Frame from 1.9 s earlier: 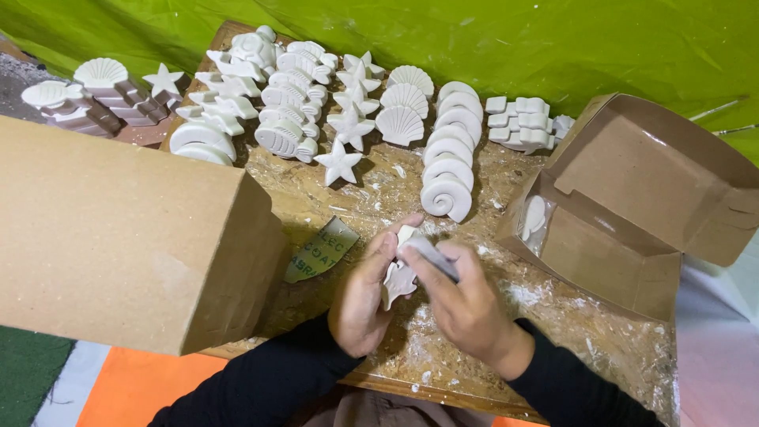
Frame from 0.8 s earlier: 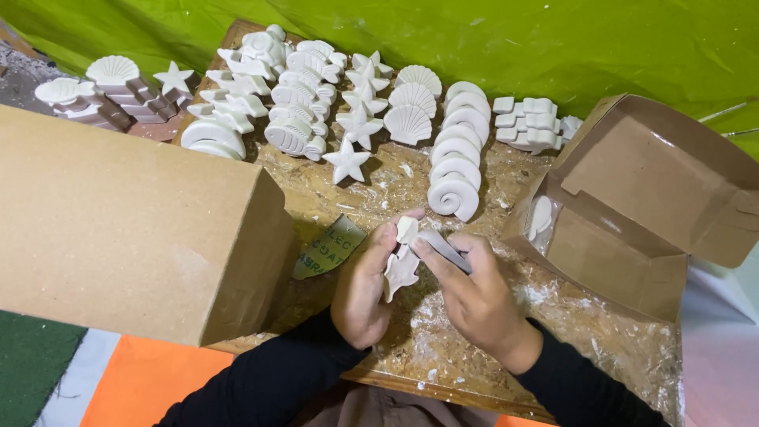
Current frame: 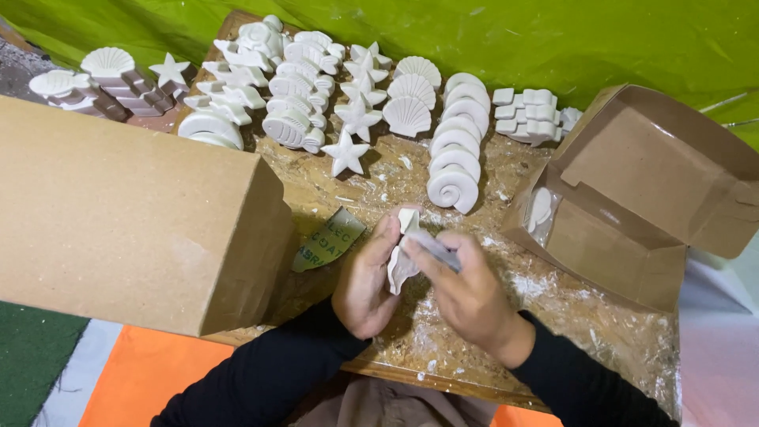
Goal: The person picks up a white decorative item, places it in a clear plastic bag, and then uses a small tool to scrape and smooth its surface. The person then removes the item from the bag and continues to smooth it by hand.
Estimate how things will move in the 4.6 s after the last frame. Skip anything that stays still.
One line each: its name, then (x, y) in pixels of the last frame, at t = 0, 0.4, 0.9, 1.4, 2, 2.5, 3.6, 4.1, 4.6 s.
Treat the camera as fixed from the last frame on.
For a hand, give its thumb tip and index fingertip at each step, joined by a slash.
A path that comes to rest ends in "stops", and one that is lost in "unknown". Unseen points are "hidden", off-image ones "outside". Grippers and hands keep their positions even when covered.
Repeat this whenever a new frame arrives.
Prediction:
white plaster dolphin figure: (402, 254) (406, 248) (393, 245) (382, 244) (412, 224) (414, 222) (419, 224) (433, 243) (437, 241)
folded gray sandpaper: (434, 249) (422, 277) (433, 252) (426, 255) (456, 232) (452, 249) (447, 256) (477, 236) (478, 234)
left hand: (393, 225)/(423, 207) (392, 220)/(420, 217) (368, 215)/(409, 212) (387, 280)/(367, 214) (384, 194)/(406, 179) (389, 195)/(412, 182) (400, 194)/(425, 177) (428, 202)/(452, 204) (433, 204)/(455, 202)
right hand: (436, 262)/(400, 245) (416, 294)/(399, 271) (424, 274)/(412, 245) (420, 275)/(408, 250) (455, 257)/(448, 224) (437, 270)/(430, 241) (448, 268)/(418, 250) (485, 251)/(451, 237) (486, 245)/(454, 228)

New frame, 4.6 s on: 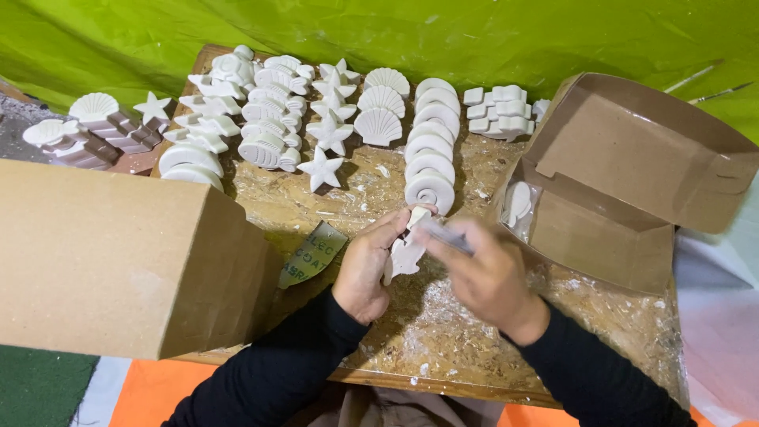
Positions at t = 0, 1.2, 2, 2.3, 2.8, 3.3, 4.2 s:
white plaster dolphin figure: (407, 248) (399, 246) (398, 234) (397, 234) (390, 231) (388, 231) (399, 241)
folded gray sandpaper: (445, 237) (438, 236) (411, 260) (411, 275) (415, 256) (415, 260) (422, 253)
left hand: (397, 213)/(421, 208) (392, 201)/(423, 194) (382, 203)/(409, 201) (385, 204)/(410, 197) (372, 205)/(396, 190) (366, 207)/(389, 193) (390, 211)/(416, 202)
right hand: (454, 247)/(419, 233) (439, 249)/(410, 234) (416, 279)/(392, 263) (414, 288)/(388, 274) (422, 269)/(389, 255) (420, 266)/(387, 255) (433, 271)/(400, 254)

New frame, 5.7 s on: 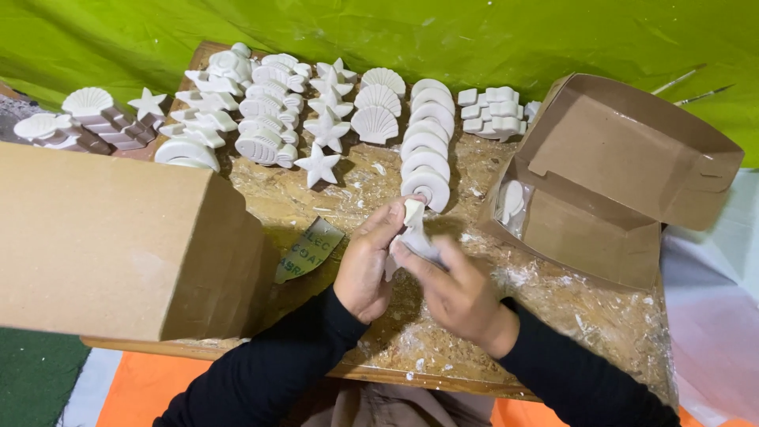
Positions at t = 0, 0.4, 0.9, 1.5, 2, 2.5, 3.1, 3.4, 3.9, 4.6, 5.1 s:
white plaster dolphin figure: (406, 235) (404, 236) (403, 256) (405, 242) (402, 240) (389, 234) (384, 232) (393, 241) (400, 243) (414, 256) (415, 256)
folded gray sandpaper: (421, 248) (414, 266) (441, 249) (410, 278) (412, 278) (409, 281) (414, 270) (429, 239) (434, 255) (458, 224) (468, 211)
left hand: (399, 205)/(422, 196) (404, 211)/(419, 197) (413, 214)/(429, 213) (406, 211)/(415, 207) (400, 207)/(411, 212) (375, 199)/(392, 212) (365, 199)/(384, 208) (379, 207)/(401, 199) (392, 208)/(410, 203) (413, 213)/(437, 213) (410, 218)/(436, 216)
right hand: (428, 266)/(395, 252) (414, 279)/(393, 266) (436, 265)/(416, 248) (418, 293)/(392, 277) (414, 283)/(394, 270) (413, 289)/(389, 271) (416, 275)/(396, 262) (436, 253)/(401, 235) (432, 268)/(417, 248) (459, 241)/(430, 222) (473, 224)/(444, 207)

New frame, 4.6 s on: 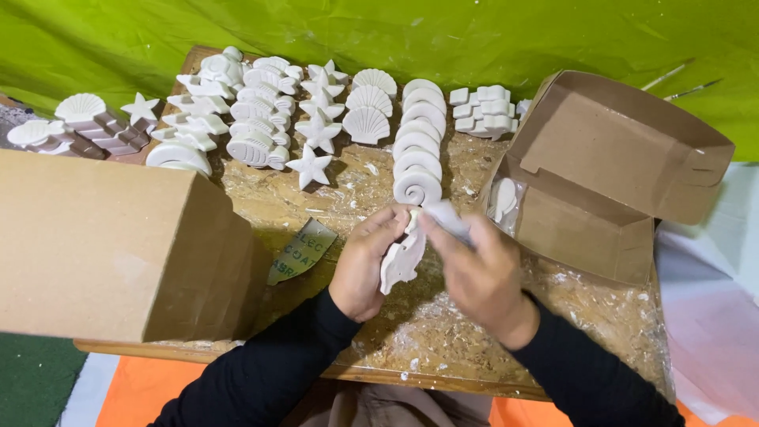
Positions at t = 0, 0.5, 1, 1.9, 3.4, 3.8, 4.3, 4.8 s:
white plaster dolphin figure: (404, 254) (406, 254) (400, 250) (392, 234) (387, 240) (384, 234) (384, 235) (378, 231)
folded gray sandpaper: (447, 221) (457, 207) (446, 222) (403, 253) (416, 244) (405, 269) (402, 275) (398, 281)
left hand: (402, 211)/(427, 211) (400, 216)/(426, 214) (395, 208)/(418, 205) (383, 203)/(400, 194) (385, 202)/(399, 212) (371, 196)/(383, 217) (374, 197)/(382, 223) (367, 194)/(384, 206)
right hand: (449, 238)/(419, 219) (463, 221)/(433, 204) (458, 234)/(422, 216) (409, 280)/(386, 262) (416, 256)/(394, 241) (413, 280)/(386, 265) (412, 283)/(380, 269) (406, 283)/(374, 272)

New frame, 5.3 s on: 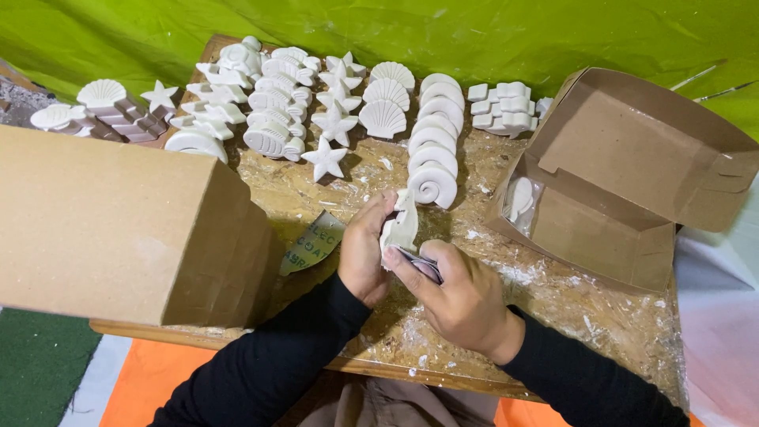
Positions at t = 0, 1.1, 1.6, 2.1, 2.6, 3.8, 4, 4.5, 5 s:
white plaster dolphin figure: (401, 228) (405, 243) (404, 233) (436, 250) (417, 244) (391, 223) (395, 225) (411, 238) (409, 238)
folded gray sandpaper: (419, 263) (452, 227) (465, 201) (455, 211) (442, 224) stops
left hand: (392, 195)/(405, 210) (410, 199)/(431, 199) (397, 200)/(420, 198) (437, 218)/(444, 209) (420, 200)/(442, 198) (377, 186)/(399, 180) (378, 189)/(405, 181) (395, 203)/(418, 194) (389, 201)/(412, 190)
right hand: (421, 270)/(393, 251) (457, 239)/(425, 223) (468, 224)/(445, 203) (453, 243)/(453, 210) (456, 240)/(415, 223) (386, 365)/(366, 287) (426, 288)/(425, 261) (451, 249)/(439, 243) (455, 251)/(445, 255)

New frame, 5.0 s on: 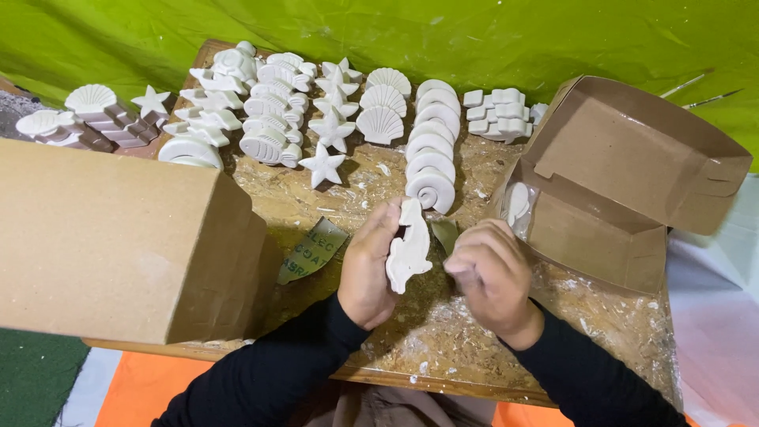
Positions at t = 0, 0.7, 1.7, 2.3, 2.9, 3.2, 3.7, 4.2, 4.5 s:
white plaster dolphin figure: (409, 247) (414, 248) (410, 243) (434, 259) (441, 264) (447, 248) (432, 216) (434, 232) (435, 228)
left hand: (389, 210)/(411, 199) (398, 211)/(423, 209) (379, 201)/(425, 225) (421, 222)/(434, 238) (434, 231)/(440, 253) (434, 225)/(443, 242) (422, 212)/(413, 188) (427, 216)/(433, 196) (429, 223)/(427, 196)
right hand: (457, 261)/(446, 264) (444, 256)/(434, 267) (440, 256)/(437, 249) (423, 282)/(437, 247) (473, 228)/(453, 241) (462, 231)/(453, 233) (475, 241)/(464, 245) (444, 249)/(444, 251) (453, 256)/(447, 251)

